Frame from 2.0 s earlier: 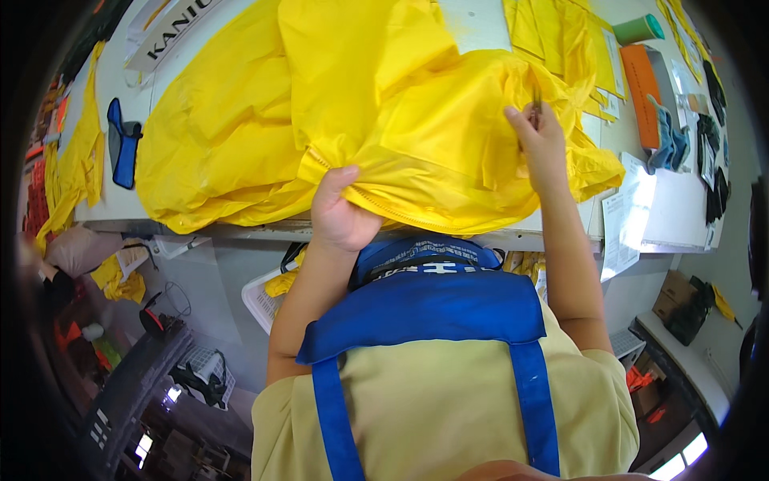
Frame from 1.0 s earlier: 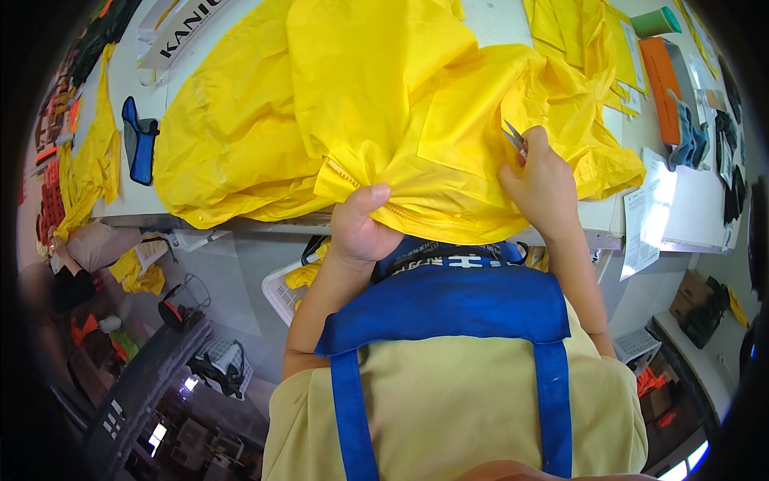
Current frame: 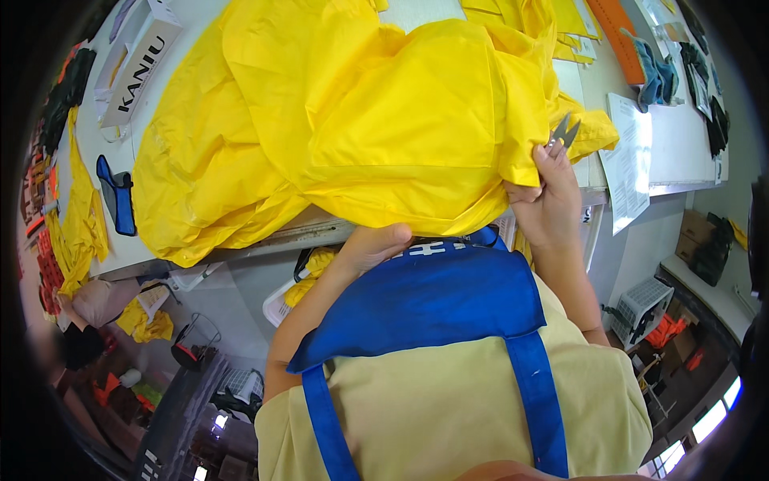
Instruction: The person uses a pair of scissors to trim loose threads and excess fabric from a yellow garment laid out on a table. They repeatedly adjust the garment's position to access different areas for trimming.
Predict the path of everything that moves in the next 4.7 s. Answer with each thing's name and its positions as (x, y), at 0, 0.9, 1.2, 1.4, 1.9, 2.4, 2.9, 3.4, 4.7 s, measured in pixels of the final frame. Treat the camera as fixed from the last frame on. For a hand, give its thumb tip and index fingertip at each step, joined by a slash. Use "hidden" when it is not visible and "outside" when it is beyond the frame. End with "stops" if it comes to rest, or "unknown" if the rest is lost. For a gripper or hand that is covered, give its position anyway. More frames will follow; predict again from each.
yellow zip-up jacket: (354, 132) (362, 111) (369, 108) (377, 113) (364, 112) (365, 107) (333, 124) (298, 145) (344, 119)
small metal thread scissors: (561, 137) (467, 227) (492, 207) (529, 124) (512, 108) (556, 140) (625, 98) hidden hidden
left hand: (396, 226)/(423, 182) (404, 204)/(406, 179) (458, 161)/(470, 142) (462, 186)/(474, 179) (463, 188)/(469, 185) (435, 110)/(436, 109) (225, 178)/(204, 171) (180, 248)/(169, 246) (275, 207)/(271, 197)
right hand: (536, 151)/(530, 140) (463, 220)/(465, 215) (483, 201)/(482, 192) (513, 128)/(505, 113) (493, 110)/(492, 105) (537, 132)/(538, 106) (593, 95)/(592, 94) (552, 177)/(547, 155) (609, 191)/(598, 166)

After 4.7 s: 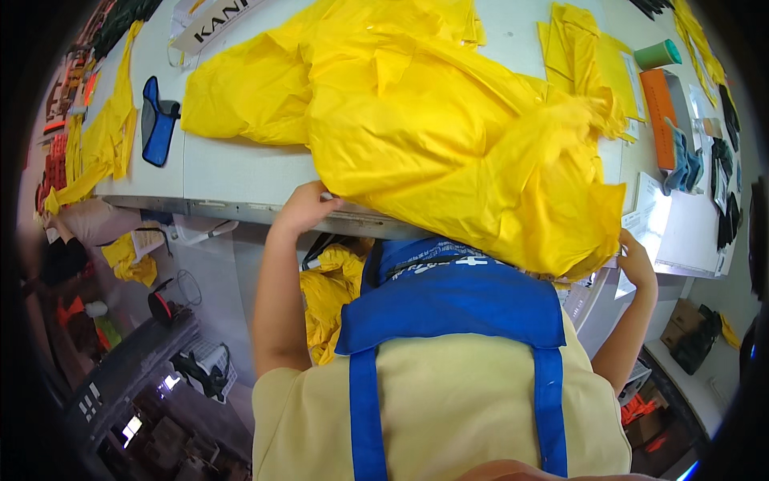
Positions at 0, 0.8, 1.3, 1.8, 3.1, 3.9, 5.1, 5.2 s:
yellow zip-up jacket: (427, 126) (372, 143) (374, 143) (392, 127) (370, 148) (353, 152) (349, 131) (352, 136)
small metal thread scissors: hidden (423, 95) (466, 153) (442, 232) (404, 179) (412, 117) (422, 72) (402, 137)
left hand: (334, 185)/(330, 175) (350, 212)/(345, 189) (347, 212)/(339, 193) (398, 194)/(397, 171) (342, 231)/(327, 200) (403, 175)/(406, 164) (294, 165)/(285, 155) (293, 203)/(283, 195)
right hand: (625, 254)/(620, 231) (407, 120)/(421, 121) (435, 168)/(453, 172) (435, 214)/(424, 199) (406, 189)/(411, 173) (414, 142)/(395, 133) (404, 102)/(412, 99) (398, 149)/(401, 139)

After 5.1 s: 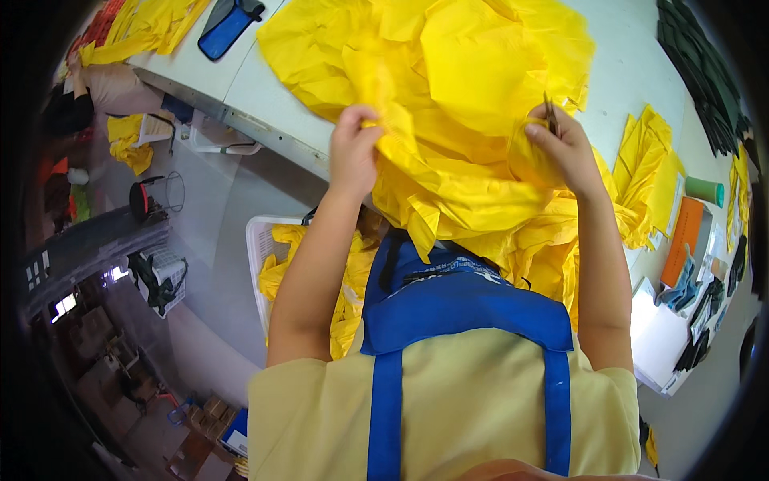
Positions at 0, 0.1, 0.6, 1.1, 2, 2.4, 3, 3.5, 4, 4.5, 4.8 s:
yellow zip-up jacket: (457, 126) (454, 132) (450, 133) (456, 124) (456, 124) (466, 140) (517, 151) (576, 157) (494, 124) (499, 120) (509, 131)
small metal thread scissors: (550, 117) (501, 159) (457, 204) (454, 202) (529, 78) (529, 113) hidden hidden (627, 298) (593, 281) (564, 267)
left hand: (379, 127)/(376, 113) (355, 163)/(348, 150) (333, 107)/(332, 82) (386, 103)/(380, 92) (442, 93)/(434, 87) (459, 137)/(459, 129) (432, 133)/(422, 122) outside (259, 43)/(276, 39) (228, 60)/(244, 55) (305, 75)/(314, 64)
right hand: (523, 133)/(527, 132) (492, 168)/(497, 159) (454, 213)/(462, 205) (452, 209)/(458, 202) (490, 97)/(490, 97) (495, 132)/(497, 134) (606, 142)/(623, 135) (707, 299)/(717, 293) (624, 299)/(631, 287) (619, 174)/(627, 173) (658, 248)/(667, 247)

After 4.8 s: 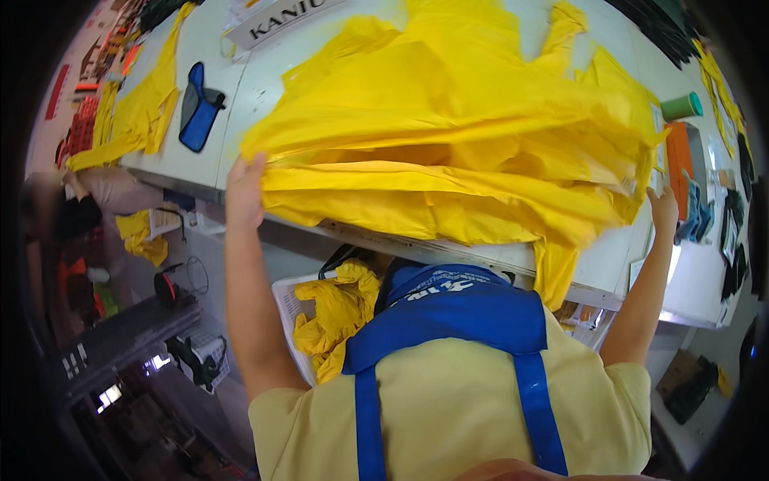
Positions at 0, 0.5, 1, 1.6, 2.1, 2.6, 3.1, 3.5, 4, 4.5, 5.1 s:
yellow zip-up jacket: (451, 138) (423, 151) (434, 160) (479, 164) (459, 169) (453, 174) (463, 183) (466, 179) (457, 171) (469, 157) (463, 165)
small metal thread scissors: (550, 244) (474, 239) (376, 158) (595, 142) (444, 259) (461, 172) (443, 166) (477, 163) (492, 160) (547, 191) (581, 214)
left hand: (263, 153)/(269, 140) (282, 150)/(288, 130) (336, 164)/(328, 141) (219, 36)/(245, 13) (262, 142)/(270, 55) (287, 164)/(286, 54) (315, 171)/(314, 52) (310, 169)/(305, 58) (271, 107)/(264, 23) (208, 96)/(206, 61) (496, 222)/(505, 188)
right hand: (653, 187)/(662, 183) (472, 241)/(465, 235) (361, 176)/(379, 175) (577, 148)/(571, 150) (464, 248)/(457, 240) (437, 169)/(442, 164) (418, 186)/(418, 192) (455, 181)/(461, 190) (479, 171)/(487, 174) (617, 216)/(617, 217) (580, 225)/(587, 215)

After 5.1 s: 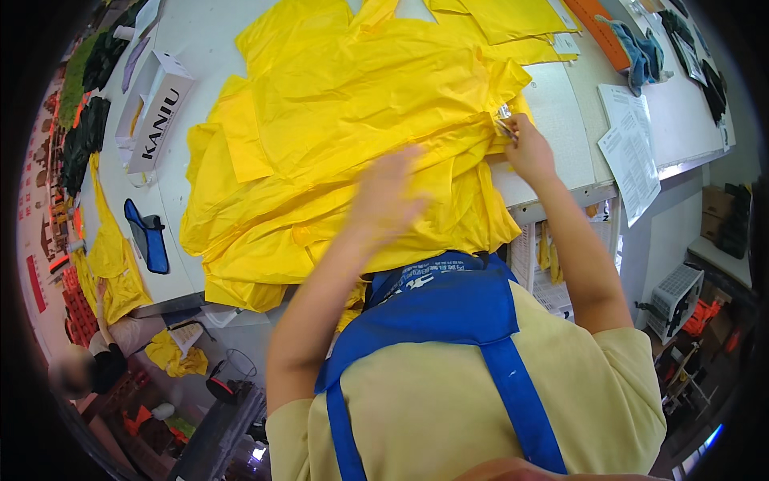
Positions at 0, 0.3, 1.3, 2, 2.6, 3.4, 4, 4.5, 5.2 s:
yellow zip-up jacket: (361, 156) (370, 156) (382, 153) (384, 146) (398, 137) (413, 133) (418, 131) (431, 124) (433, 125)
small metal thread scissors: (508, 127) (543, 135) (533, 136) (536, 135) (558, 129) (547, 119) (540, 115) (533, 135) (532, 135)
left hand: (408, 195)/(397, 159) (440, 234)/(440, 216) (440, 153)/(435, 152) (512, 152)/(512, 144) (527, 161)/(530, 154) (521, 157)/(520, 149) (513, 119)/(507, 122) (514, 114)/(515, 120) (516, 116)/(514, 125)
right hand: (514, 139)/(516, 124) (548, 152)/(546, 137) (525, 161)/(515, 132) (524, 146)/(526, 153) (544, 134)/(540, 141) (534, 123)/(530, 127) (537, 128)/(529, 123) (529, 133)/(530, 123) (537, 145)/(539, 127)

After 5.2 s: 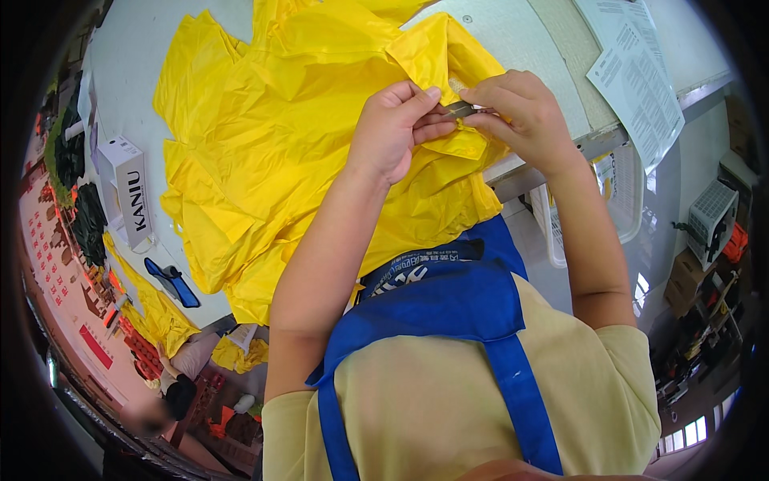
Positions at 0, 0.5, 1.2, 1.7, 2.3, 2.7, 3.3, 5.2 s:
yellow zip-up jacket: (318, 156) (322, 152) (324, 157) (325, 155) (322, 153) (324, 160) (322, 175) (301, 171)
small metal thread scissors: (461, 111) (515, 76) (487, 81) (497, 64) (513, 97) (525, 68) (371, 176) (352, 133)
left hand: (433, 89)/(434, 102) (434, 88)/(437, 101) (457, 95)/(456, 100) (466, 123)/(463, 112) (467, 115)/(462, 110) (371, 154)/(365, 152) (283, 242)/(277, 238) (278, 189)/(274, 186)
right hand: (474, 121)/(469, 95) (502, 83)/(505, 66) (467, 94)/(466, 86) (474, 83)/(485, 91) (480, 113)/(484, 103) (501, 81)/(505, 73) (372, 176)/(355, 168) (360, 156)/(367, 145)

